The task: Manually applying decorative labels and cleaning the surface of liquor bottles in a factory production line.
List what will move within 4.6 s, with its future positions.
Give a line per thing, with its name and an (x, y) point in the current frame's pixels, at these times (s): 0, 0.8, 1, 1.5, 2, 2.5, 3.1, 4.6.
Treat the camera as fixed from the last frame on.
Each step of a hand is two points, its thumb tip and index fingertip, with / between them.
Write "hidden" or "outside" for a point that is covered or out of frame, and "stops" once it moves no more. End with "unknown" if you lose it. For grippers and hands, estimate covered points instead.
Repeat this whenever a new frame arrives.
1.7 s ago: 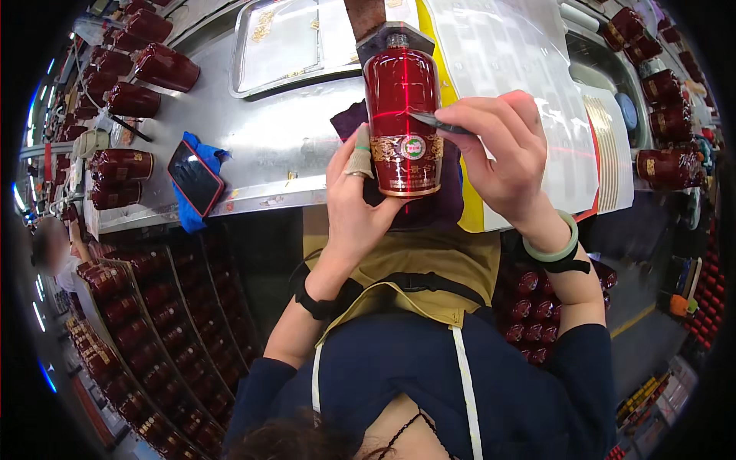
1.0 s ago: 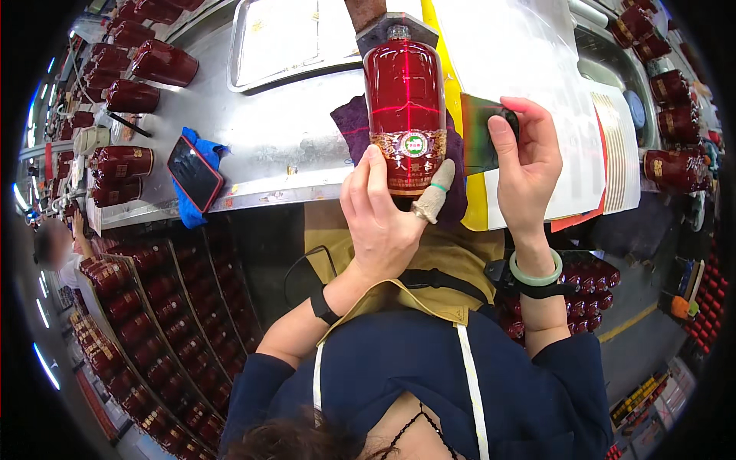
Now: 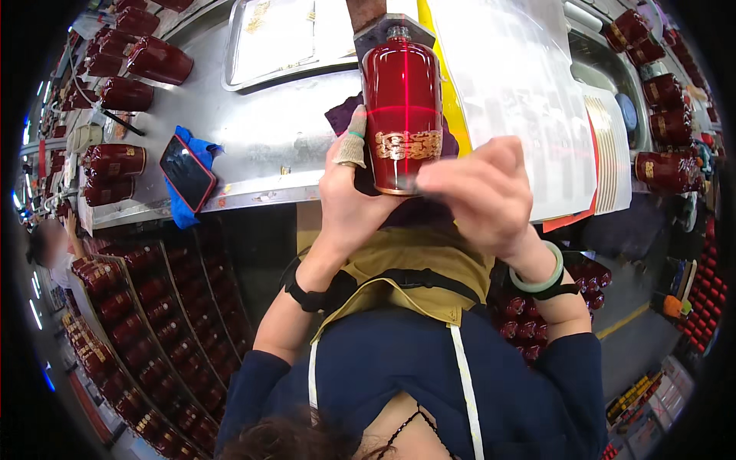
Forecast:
dark green scraper card: (412, 182) (425, 91) (486, 89) (388, 194) (437, 101) (400, 200) (498, 134) (501, 176)
left hand: (414, 182)/(361, 112) (415, 184)/(374, 113) (407, 186)/(387, 121) (397, 181)/(363, 112) (396, 183)/(365, 118) (387, 180)/(357, 111) (399, 195)/(360, 111) (333, 51)/(327, 4)
right hand: (447, 184)/(429, 177) (460, 103)/(443, 89) (487, 98)/(491, 82) (421, 177)/(413, 167) (446, 124)/(439, 113) (426, 194)/(423, 187) (493, 138)/(510, 126) (437, 170)/(465, 127)

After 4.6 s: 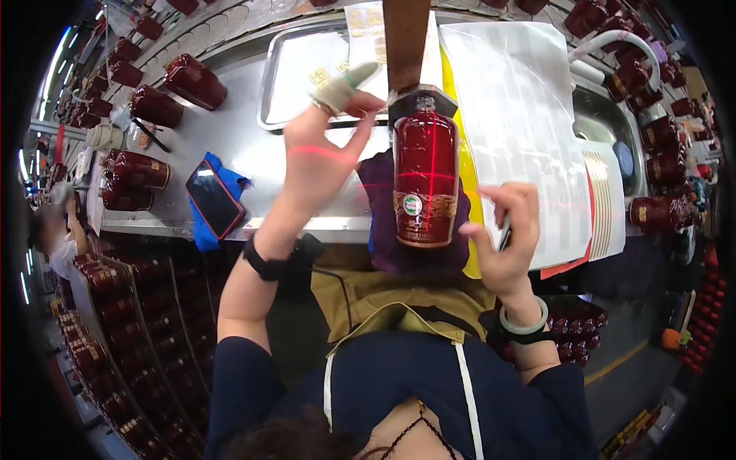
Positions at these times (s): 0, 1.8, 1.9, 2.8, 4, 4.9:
dark green scraper card: (505, 233) (462, 241) (460, 240) (461, 240) (477, 142) (477, 143)
left hand: (369, 114)/(368, 70) (295, 97)/(299, 74) (291, 93)/(299, 73) (337, 70)/(333, 69) (433, 178)/(406, 139) (431, 186)/(399, 139)
right hand: (451, 227)/(477, 191) (435, 238)/(458, 189) (434, 238)/(458, 188) (435, 241)/(462, 188) (435, 138)/(441, 121) (433, 137)/(440, 124)

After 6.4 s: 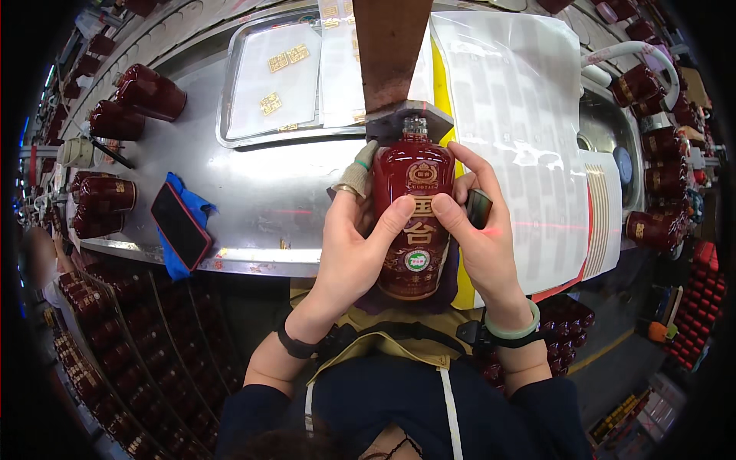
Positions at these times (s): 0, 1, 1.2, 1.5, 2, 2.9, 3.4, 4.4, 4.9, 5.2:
dark green scraper card: (477, 208) (475, 208) (475, 197) (419, 170) (454, 117) (474, 206) (473, 204) (448, 135) (423, 244) (489, 213)
right hand: (431, 201)/(448, 149) (428, 202)/(447, 151) (461, 180)/(465, 139) (459, 163)/(437, 142) (470, 121)/(457, 97) (424, 215)/(451, 151) (453, 200)/(464, 140) (470, 153)/(455, 126) (443, 279)/(428, 273) (505, 212)/(513, 184)

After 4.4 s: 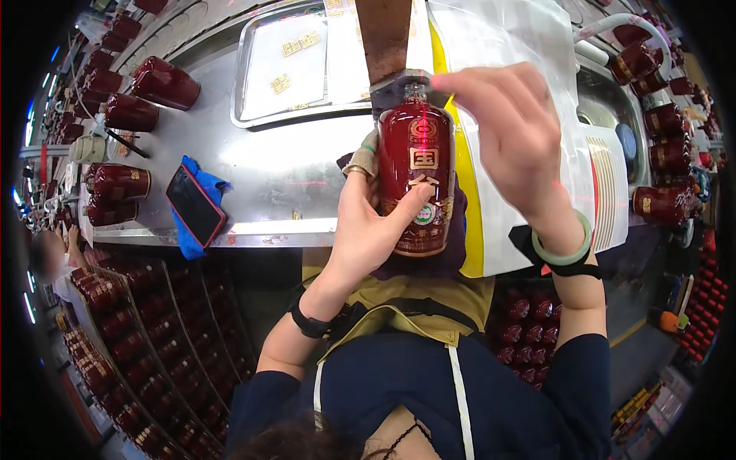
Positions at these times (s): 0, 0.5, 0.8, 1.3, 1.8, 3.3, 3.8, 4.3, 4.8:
dark green scraper card: (442, 94) (427, 200) (488, 169) (497, 163) (483, 147) (487, 119) (393, 218) (390, 216) (452, 127)
left hand: (428, 187)/(390, 134) (390, 197)/(361, 140) (447, 233)/(429, 160) (440, 220)/(397, 153) (430, 158)/(407, 108) (420, 197)/(429, 126) (367, 257)/(355, 146) (277, 239)/(306, 134) (322, 241)/(351, 145)
right hand: (464, 111)/(447, 85) (448, 235)/(432, 226) (503, 166)/(508, 140) (512, 155)/(513, 131) (482, 129)/(478, 110) (505, 108)/(494, 76) (433, 236)/(414, 221) (411, 219)/(395, 206) (462, 130)/(462, 113)

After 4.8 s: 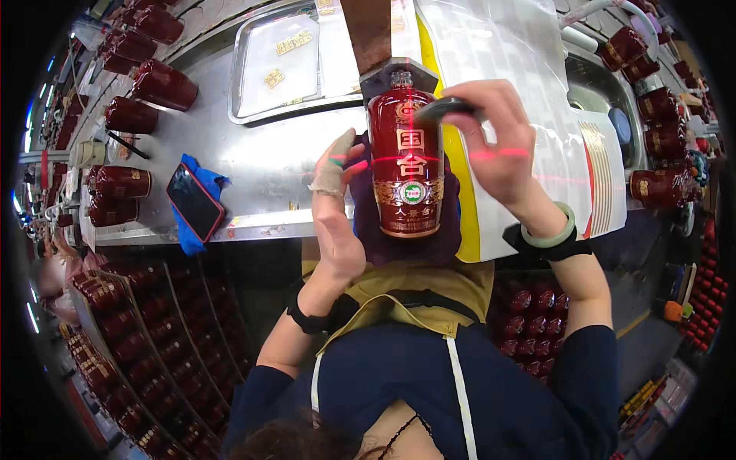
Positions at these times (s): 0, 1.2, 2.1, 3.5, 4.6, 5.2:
red liquor bottle with gold band: (406, 159) (408, 153) (405, 162) (407, 156) (413, 157) (128, 184)
dark green scraper card: (442, 110) (483, 119) (386, 113) (427, 209) (511, 193) (494, 179)
left hand: (316, 219)/(345, 133) (429, 164)/(384, 93) (267, 151)/(322, 104) (414, 214)/(367, 152) (433, 127)/(409, 119) (131, 167)/(125, 178)
right hand: (452, 114)/(450, 97) (491, 118)/(497, 99) (408, 138)/(404, 124) (451, 233)/(434, 226) (528, 187)/(520, 164) (513, 168)/(504, 146)

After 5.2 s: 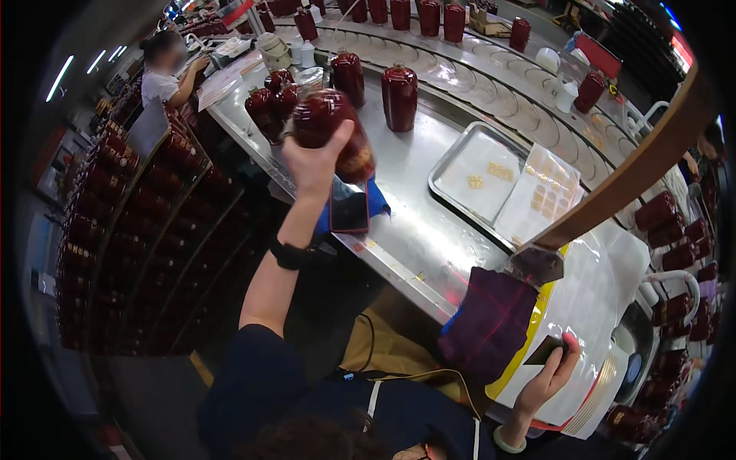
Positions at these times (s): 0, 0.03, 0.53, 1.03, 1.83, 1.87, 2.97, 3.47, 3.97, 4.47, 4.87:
red liquor bottle with gold band: (333, 132) (316, 126) (278, 137) (286, 137) stops
dark green scraper card: (545, 351) (543, 350) (534, 337) (529, 326) (506, 336) (503, 337) (501, 355) hidden hidden hidden hidden
plain red liquor bottle: (399, 98) (399, 98) (399, 98) (398, 97) (459, 230) (465, 246) (513, 306) (500, 322) (498, 333) (494, 307) (496, 300)
plain red liquor bottle: (306, 24) (306, 24) (306, 24) (306, 24) (306, 24) (306, 24) (306, 24) (468, 60) (491, 72) (516, 87) (516, 87)
left hand: (350, 127)/(325, 122) (335, 122)/(308, 120) (296, 124)/(266, 130) (413, 99)/(367, 71) (442, 173)/(486, 205) (453, 192)/(495, 228) (499, 245)/(487, 199) (475, 55)/(431, 41) (504, 73)/(483, 62) (501, 83)/(485, 67) (457, 198)/(463, 173)
right hand: (561, 350)/(564, 335) (559, 350)/(562, 334) (544, 336)/(543, 323) (532, 332)/(532, 320) (459, 343)/(518, 301) (454, 343)/(519, 293) (481, 346)/(535, 318) (474, 364)/(521, 335) (477, 363)/(516, 347) (476, 351)/(516, 320) (595, 359)/(591, 365)

